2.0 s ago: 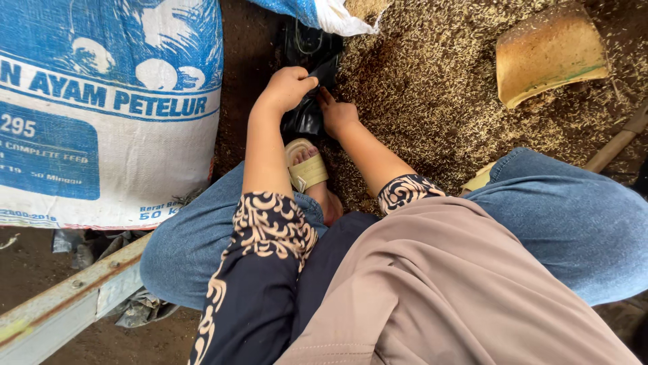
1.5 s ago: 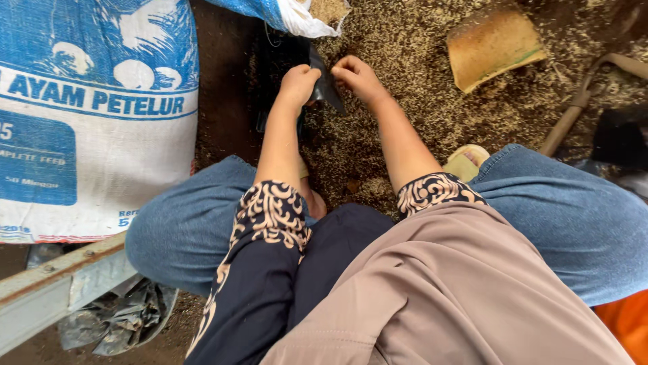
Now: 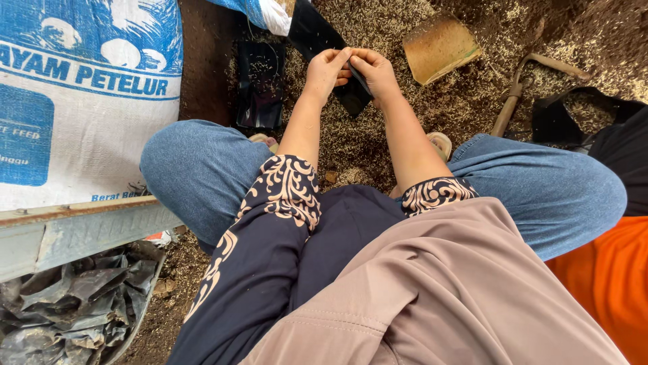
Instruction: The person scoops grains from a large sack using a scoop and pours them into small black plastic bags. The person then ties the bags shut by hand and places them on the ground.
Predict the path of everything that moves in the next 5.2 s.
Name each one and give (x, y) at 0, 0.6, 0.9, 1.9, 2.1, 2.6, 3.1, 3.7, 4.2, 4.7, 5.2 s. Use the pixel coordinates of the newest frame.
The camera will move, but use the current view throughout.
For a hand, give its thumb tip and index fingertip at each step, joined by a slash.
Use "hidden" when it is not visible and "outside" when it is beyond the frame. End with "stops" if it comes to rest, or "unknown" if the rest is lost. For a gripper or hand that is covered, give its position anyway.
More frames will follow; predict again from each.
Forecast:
small black plastic bag: (329, 51) (332, 54) (356, 63) (346, 84) (353, 66) (341, 74) (335, 55) (329, 54) (328, 54) (352, 43) (346, 42)
left hand: (347, 48)/(350, 56) (346, 59)/(343, 66) (329, 59)/(328, 64) (324, 61)/(322, 62) (342, 69)/(343, 65) (329, 53)/(330, 60) (346, 58)/(343, 61) (342, 53)/(344, 51) (339, 58)/(343, 57) (337, 55)/(333, 67) (330, 67)/(328, 68)
right hand: (353, 57)/(349, 52) (357, 54)/(353, 58) (383, 44)/(379, 50) (370, 59)/(370, 62) (369, 57)/(364, 48) (375, 71)/(356, 59) (351, 63)/(347, 58) (348, 57)/(344, 53) (346, 55)/(341, 60) (378, 43)/(377, 59) (362, 64)/(363, 62)

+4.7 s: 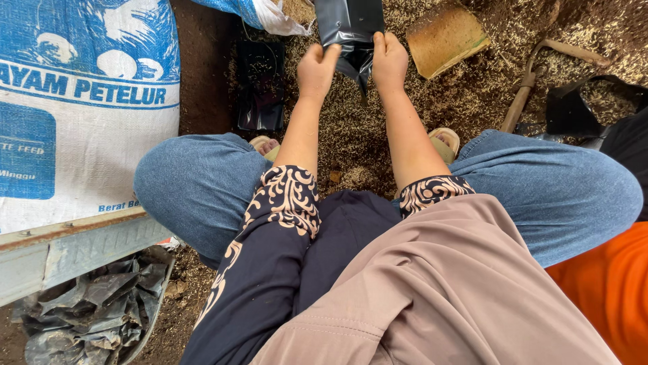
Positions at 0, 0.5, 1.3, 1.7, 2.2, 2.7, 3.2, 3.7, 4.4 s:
small black plastic bag: (351, 35) (344, 36) (345, 65) (347, 63) (344, 46) (353, 48) (341, 63) (358, 62) (349, 80)
left hand: (336, 49)/(332, 61) (330, 62)/(328, 63) (337, 33)/(330, 40) (320, 37)/(319, 43) (316, 29)/(316, 37) (358, 71)/(324, 30) (300, 62)/(309, 59) (321, 66)/(319, 62) (321, 75)/(316, 72)
right hand: (378, 35)/(378, 51) (362, 57)/(363, 55) (364, 53)/(362, 47) (367, 54)/(364, 48) (379, 61)/(382, 32) (361, 42)/(373, 43) (379, 62)/(379, 57) (400, 53)/(391, 46) (383, 68)/(380, 56)

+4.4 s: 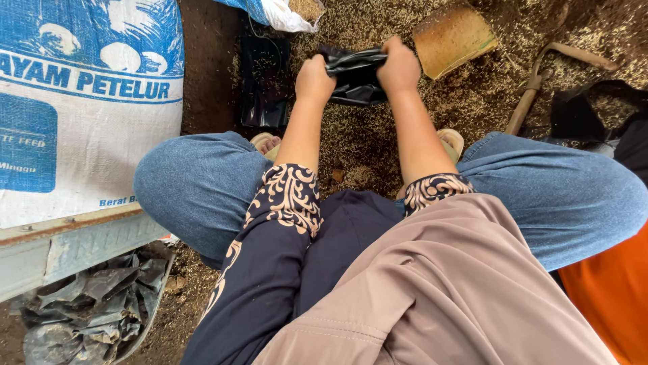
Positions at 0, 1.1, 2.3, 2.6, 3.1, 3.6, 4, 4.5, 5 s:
small black plastic bag: (355, 75) (352, 55) outside outside (374, 21) stops
curved yellow scoop: (454, 41) (454, 41) (454, 41) (454, 41) (458, 55) (437, 35) (417, 35) (424, 24) (426, 18)
left hand: (324, 71)/(320, 67) (326, 68)/(321, 68) (341, 58)/(333, 51) (337, 62)/(340, 50) (342, 37)/(331, 42) (332, 50)/(306, 49) (387, 38)/(371, 25) (319, 6)/outside (359, 43)/(340, 31)
right hand: (388, 64)/(385, 52) (361, 74)/(369, 57) (351, 88)/(358, 48) (402, 28)/(398, 27) (461, 71)/(481, 68) (455, 46)/(476, 15) (415, 58)/(439, 26) (411, 49)/(436, 38) (413, 46)/(437, 37)

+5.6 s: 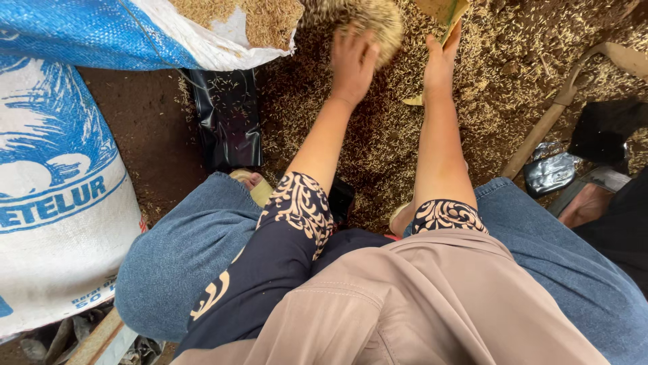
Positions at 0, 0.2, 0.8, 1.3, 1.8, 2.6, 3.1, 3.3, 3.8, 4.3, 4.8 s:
small black plastic bag: (339, 199) (339, 199) (339, 199) (339, 199) (339, 199) (312, 235) (294, 153) (291, 141) (289, 139) (303, 121) (295, 126)
curved yellow scoop: (443, 18) (448, 20) (460, 29) (424, 32) (420, 74) (420, 74) (420, 74) (420, 74) (420, 74) (420, 74) (434, 51)
left hand: (376, 47)/(371, 27) (341, 25)/(313, 4) (299, 28)/(278, 22) (366, 33)/(345, 11) (317, 56)/(313, 39) (310, 117)/(293, 91) (279, 76)/(267, 57) (276, 75)/(263, 55) (280, 72)/(265, 50) (289, 70)/(281, 44) (277, 59)/(280, 42)
right hand: (429, 38)/(461, 20) (431, 40)/(467, 13) (483, 26)/outside (419, 41)/(449, 19) (401, 50)/(403, 47) (357, 104)/(350, 92) (407, 81)/(415, 82) (394, 93)/(395, 93) (328, 208)/(336, 200) (313, 84)/(306, 62) (418, 6)/outside

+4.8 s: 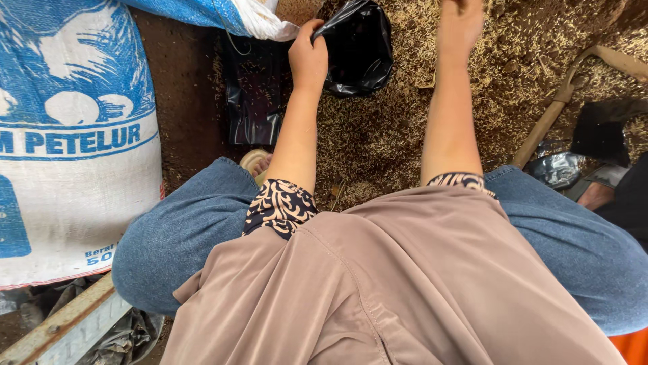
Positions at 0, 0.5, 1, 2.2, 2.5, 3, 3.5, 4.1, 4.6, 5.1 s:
small black plastic bag: (355, 49) (353, 45) (365, 38) (345, 49) (349, 53) (349, 54) (339, 48) (323, 44) (334, 52) (340, 48)
curved yellow scoop: (460, 34) (467, 29) (469, 33) (456, 50) (468, 79) (451, 81) (409, 52) (377, 40) (455, 22) (487, 33)
left hand: (318, 38)/(322, 24) (311, 31)/(316, 18) (330, 18)/(330, 8) (326, 60)/(321, 42) (329, 59)/(326, 44) (333, 60)/(332, 43) (340, 64)/(341, 51) (323, 66)/(316, 49) (326, 62)/(315, 54) (313, 59)/(313, 55)
right hand: (443, 7)/outside (454, 45)/(467, 42) (490, 23)/(497, 19) (487, 37)/outside (482, 94)/(514, 59) (458, 93)/(479, 74) (408, 65)/(428, 53) (381, 35)/outside (463, 28)/outside (365, 26)/(365, 24)

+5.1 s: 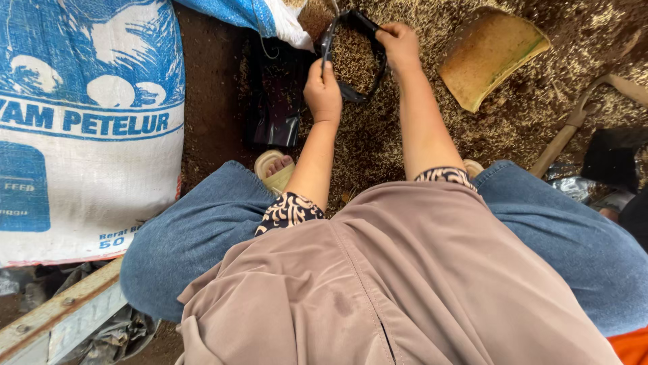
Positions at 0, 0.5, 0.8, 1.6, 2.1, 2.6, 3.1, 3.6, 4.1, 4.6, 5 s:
small black plastic bag: (352, 56) (385, 59) (392, 62) (402, 42) (401, 44) (404, 48) (403, 50) (415, 51) (413, 50) (412, 51) (436, 47)
left hand: (326, 64)/(326, 60) (343, 52)/(342, 47) (355, 49)/(352, 32) (363, 62)/(357, 59) (364, 72)/(364, 67) (391, 51)/(377, 41) (383, 49)/(375, 41) (415, 82)/(413, 68) (365, 70)/(346, 57) (350, 43)/(346, 38) (444, 8)/outside
right hand: (377, 36)/(378, 35) (433, 49)/(436, 39) (434, 32)/(448, 27) (401, 50)/(402, 34) (403, 39)/(398, 38) (424, 43)/(430, 40) (413, 47)/(400, 44) (403, 76)/(401, 69) (393, 64)/(396, 52) (391, 61)/(393, 47) (477, 23)/(483, 25)

